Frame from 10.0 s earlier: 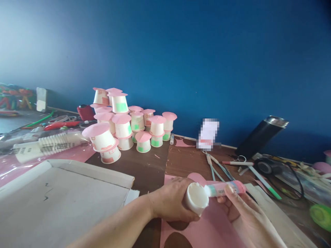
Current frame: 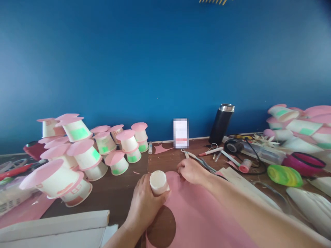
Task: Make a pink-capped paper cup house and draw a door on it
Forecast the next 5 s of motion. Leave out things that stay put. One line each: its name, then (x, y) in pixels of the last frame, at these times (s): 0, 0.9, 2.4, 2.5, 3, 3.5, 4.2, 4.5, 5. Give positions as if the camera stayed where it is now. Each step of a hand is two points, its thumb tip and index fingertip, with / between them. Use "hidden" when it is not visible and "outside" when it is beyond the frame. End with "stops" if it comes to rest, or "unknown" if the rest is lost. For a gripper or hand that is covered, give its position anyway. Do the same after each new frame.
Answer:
white paper cup: (159, 183) (159, 183) (159, 183) (159, 183) (159, 183) (166, 201) stops
pink paper cone cap: (173, 180) (173, 181) (173, 181) (173, 182) (182, 158) (171, 180) hidden (165, 185) (155, 184)
left hand: (163, 189)/(157, 179) (162, 190)/(156, 178) (164, 189)/(156, 177) (165, 189)/(156, 176) (166, 190)/(151, 168) (170, 195)/(154, 168) (160, 180)/(159, 187) (154, 175)/(153, 182) (149, 173)/(147, 176)
right hand: (175, 173)/(175, 171) (174, 167)/(174, 163) (180, 174)/(180, 172) (179, 175)/(180, 173) (188, 160)/(190, 157) (188, 180)/(187, 181) (187, 185)/(187, 185) (191, 180)/(188, 181) (185, 181)/(186, 195)

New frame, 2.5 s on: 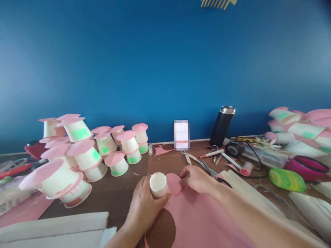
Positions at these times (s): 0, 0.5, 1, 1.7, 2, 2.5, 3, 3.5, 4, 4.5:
white paper cup: (159, 185) (159, 185) (165, 205) stops
pink paper cone cap: (174, 184) (181, 161) (176, 180) (173, 184) (167, 180) (158, 179) (161, 182) (166, 185) stops
left hand: (165, 191)/(156, 178) (166, 192)/(151, 170) (170, 198)/(155, 170) (160, 182)/(159, 189) (154, 177)/(153, 184) (149, 174)/(147, 178) (156, 172)/(152, 181) (159, 172)/(156, 181) stops
right hand: (180, 177)/(180, 176) (189, 162)/(190, 159) (189, 183)/(188, 184) (187, 188)/(188, 187) (192, 183)/(189, 184) (185, 184)/(187, 198) (183, 187)/(186, 200) (182, 187)/(184, 202) (187, 188)/(184, 187) (171, 215)/(162, 192)

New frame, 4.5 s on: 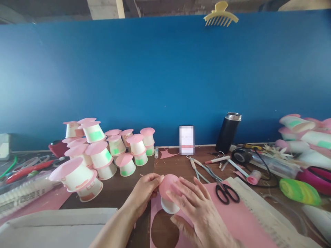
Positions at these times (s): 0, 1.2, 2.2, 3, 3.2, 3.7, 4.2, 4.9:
left hand: (165, 174)/(161, 182) (168, 175)/(165, 183) (169, 177)/(168, 179) (168, 181)/(166, 179) (169, 182)/(166, 179) (170, 194)/(167, 178) (176, 194)/(164, 174) (179, 196)/(166, 175)
right hand: (175, 215)/(167, 193) (175, 210)/(172, 184) (170, 208)/(171, 177) (173, 209)/(175, 178) (176, 202)/(179, 176) (175, 199)/(177, 175) (176, 218)/(183, 182) (178, 221)/(182, 186)

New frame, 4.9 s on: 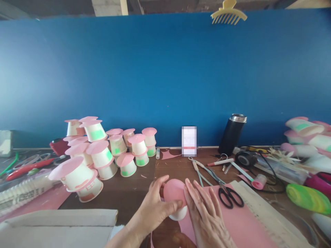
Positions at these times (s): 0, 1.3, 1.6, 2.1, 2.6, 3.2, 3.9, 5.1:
left hand: (182, 200)/(167, 177) (169, 181)/(163, 176) (169, 177)/(164, 175) (165, 177)/(164, 172) (169, 181)/(165, 190) (170, 183)/(163, 193) (172, 185)/(166, 192) (176, 199)/(172, 189)
right hand: (180, 226)/(185, 189) (179, 227)/(182, 193) (181, 222)/(186, 188) (181, 221)/(187, 188) (178, 210)/(187, 183) (176, 207)/(174, 194) (173, 213)/(174, 192) (183, 195)/(175, 193)

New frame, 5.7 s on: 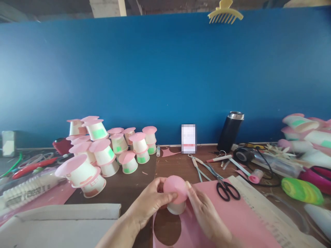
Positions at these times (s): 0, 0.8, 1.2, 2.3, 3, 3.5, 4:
left hand: (179, 193)/(173, 184) (180, 195)/(175, 185) (179, 195)/(175, 184) (180, 197)/(176, 184) (175, 176)/(173, 179) (175, 178)/(173, 181) (176, 193)/(175, 183)
right hand: (186, 184)/(177, 187) (183, 179)/(185, 193) (185, 175)/(189, 195) (175, 177)/(180, 191) (186, 181)/(184, 189) (185, 184)/(182, 190) (186, 185)/(182, 191)

